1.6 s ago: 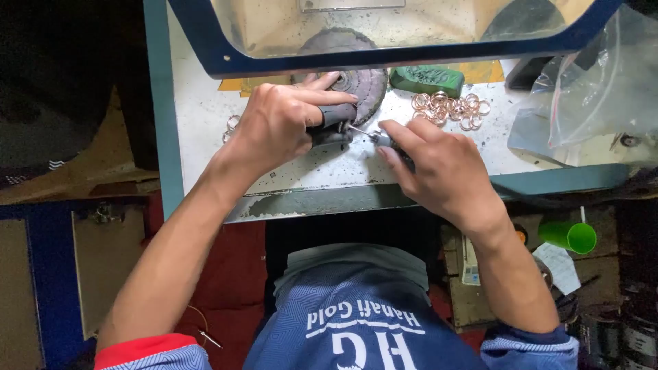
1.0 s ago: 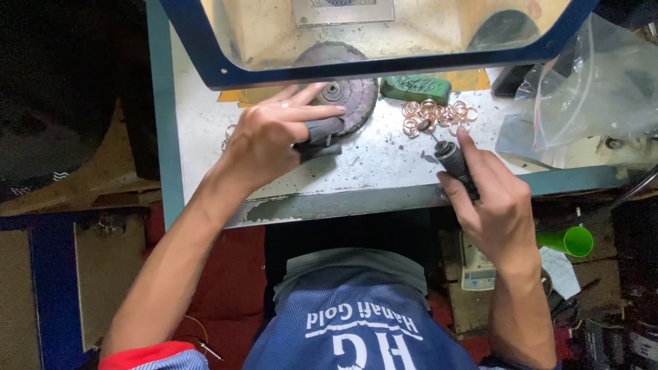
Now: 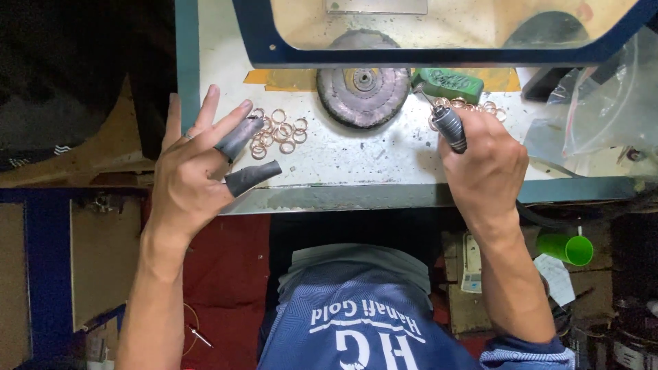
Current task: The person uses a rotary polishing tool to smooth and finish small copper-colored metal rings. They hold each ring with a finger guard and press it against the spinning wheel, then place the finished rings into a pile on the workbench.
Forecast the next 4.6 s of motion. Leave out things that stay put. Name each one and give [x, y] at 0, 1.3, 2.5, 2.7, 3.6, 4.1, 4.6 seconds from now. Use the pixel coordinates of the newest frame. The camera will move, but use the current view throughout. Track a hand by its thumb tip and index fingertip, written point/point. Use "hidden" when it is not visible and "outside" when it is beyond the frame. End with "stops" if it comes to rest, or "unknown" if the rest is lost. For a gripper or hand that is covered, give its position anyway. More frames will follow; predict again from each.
rotary polishing handpiece: [450, 127] [466, 126] [440, 131] [487, 124] [472, 129] [405, 143] [402, 143]
left hand: [274, 179]/[235, 183] [286, 182]/[269, 148] [331, 126]/[341, 153] [326, 126]/[338, 155] [325, 121]/[333, 149] [329, 127]/[333, 143] [330, 121]/[336, 140]
right hand: [446, 128]/[456, 111] [450, 132]/[466, 124] [422, 129]/[443, 115] [470, 118]/[494, 120] [457, 125]/[467, 101] [390, 152]/[396, 113] [393, 151]/[395, 113]

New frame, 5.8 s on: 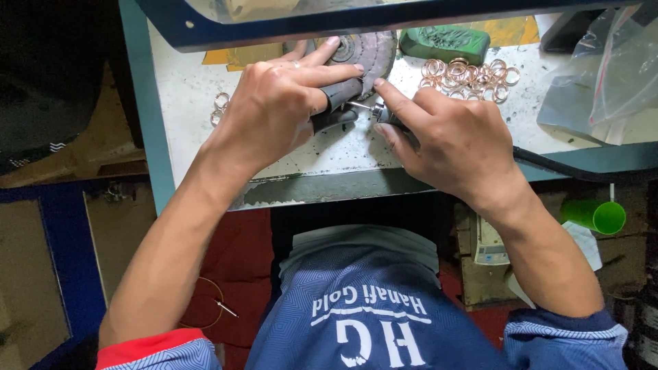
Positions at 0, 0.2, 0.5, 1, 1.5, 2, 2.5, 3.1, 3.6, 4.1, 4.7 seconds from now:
left hand: [292, 106]/[297, 131] [295, 103]/[298, 130] [302, 103]/[307, 127] [298, 106]/[304, 126] [296, 100]/[306, 125] [294, 104]/[302, 129] [300, 105]/[310, 126] [299, 103]/[304, 127] [303, 102]/[311, 125] [297, 103]/[305, 128] [297, 99]/[305, 126]

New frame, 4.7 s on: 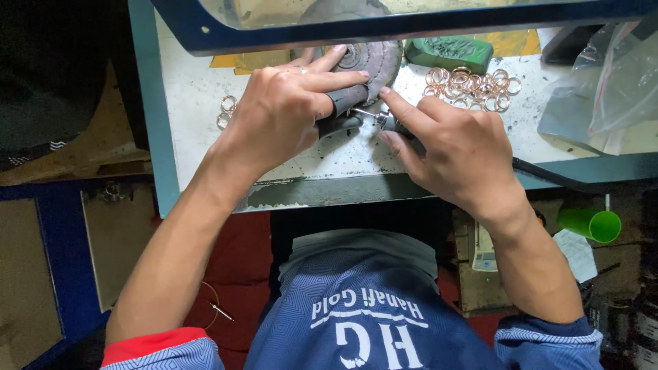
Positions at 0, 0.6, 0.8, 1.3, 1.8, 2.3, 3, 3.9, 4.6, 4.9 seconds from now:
rotary polishing handpiece: [398, 126] [397, 128] [397, 127] [397, 126] [408, 134] [503, 146] [530, 136] [490, 115] [375, 67] [370, 87]
left hand: [302, 106]/[310, 132] [308, 104]/[319, 125] [301, 103]/[313, 134] [327, 105]/[344, 106] [326, 103]/[347, 106] [303, 114]/[298, 141] [272, 138]/[247, 115] [246, 180]/[197, 142] [348, 124]/[318, 139] [317, 117]/[332, 118]
right hand: [386, 135]/[385, 90] [385, 138]/[380, 91] [385, 135]/[385, 89] [391, 136]/[385, 92] [403, 145]/[395, 99] [480, 146]/[500, 104] [504, 136]/[525, 99] [465, 111]/[487, 75] [344, 90]/[356, 60] [349, 102]/[351, 68]

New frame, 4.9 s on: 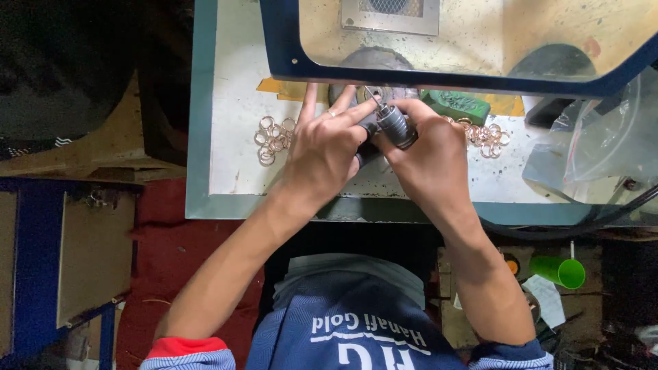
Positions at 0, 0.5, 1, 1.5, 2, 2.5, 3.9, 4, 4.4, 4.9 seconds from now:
rotary polishing handpiece: [396, 125] [398, 133] [410, 141] [487, 153] [482, 144] [483, 142] [426, 173] [418, 169] [408, 160] [406, 161]
left hand: [345, 144]/[359, 147] [347, 147]/[362, 157] [356, 145]/[356, 161] [337, 143]/[353, 172] [334, 144]/[346, 170] [336, 146]/[344, 170] [335, 143]/[342, 168] [331, 138]/[366, 153] [344, 138]/[358, 152] [346, 140]/[363, 148]
right hand: [377, 135]/[382, 108] [375, 144]/[387, 112] [382, 148]/[402, 118] [476, 151]/[490, 130] [471, 142]/[489, 118] [472, 140]/[492, 116] [411, 176]/[417, 141] [405, 174]/[413, 136] [396, 168]/[404, 130] [397, 169]/[402, 130]

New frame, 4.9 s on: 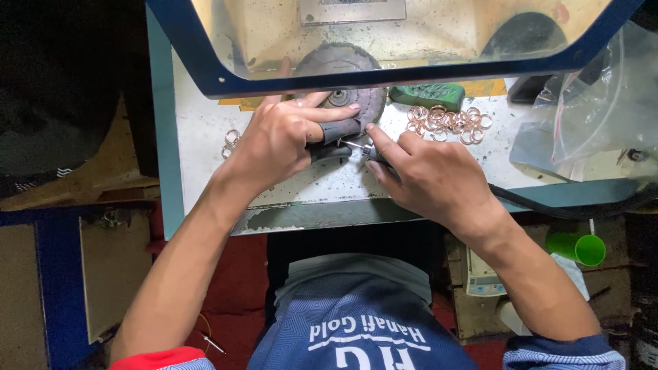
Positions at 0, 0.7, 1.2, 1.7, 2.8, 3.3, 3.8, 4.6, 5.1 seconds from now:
left hand: [315, 143]/[331, 150] [304, 141]/[322, 162] [309, 142]/[316, 164] [317, 139]/[338, 145] [303, 139]/[331, 151] [318, 141]/[342, 144] [314, 139]/[336, 149] [307, 141]/[328, 153] [308, 141]/[319, 158]

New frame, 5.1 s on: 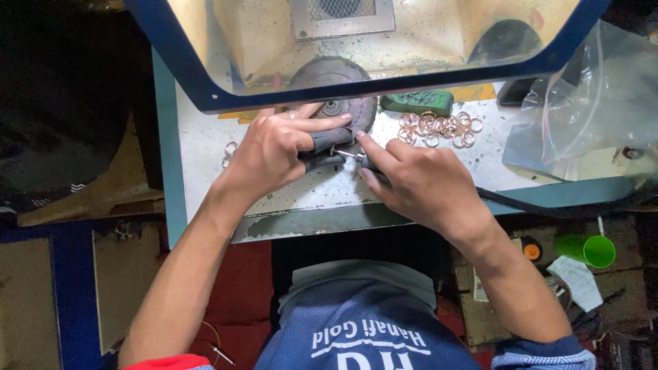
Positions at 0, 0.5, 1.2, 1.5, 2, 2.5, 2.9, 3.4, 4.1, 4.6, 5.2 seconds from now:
rotary polishing handpiece: [373, 163] [373, 164] [373, 164] [374, 163] [429, 181] [420, 185] [492, 160] [486, 142] [351, 133] [347, 138] [472, 142]
small copper ring: [332, 151] [333, 151] [332, 149] [333, 149] [332, 153] [304, 167] hidden hidden hidden hidden hidden
left hand: [302, 150]/[312, 166] [314, 151]/[328, 156] [320, 148]/[329, 154] [292, 149]/[303, 168] [279, 156]/[281, 163] [316, 168]/[307, 171] [285, 188]/[260, 157] [281, 199]/[261, 170] [306, 167]/[312, 172] [310, 162]/[317, 164] [304, 153]/[319, 168]
right hand: [363, 175]/[360, 132] [361, 175]/[360, 133] [364, 174]/[361, 134] [363, 172]/[364, 132] [413, 183]/[423, 144] [405, 189]/[414, 148] [470, 160]/[496, 124] [469, 144]/[485, 110] [338, 141]/[355, 96] [335, 148]/[354, 93] [457, 139]/[475, 120]

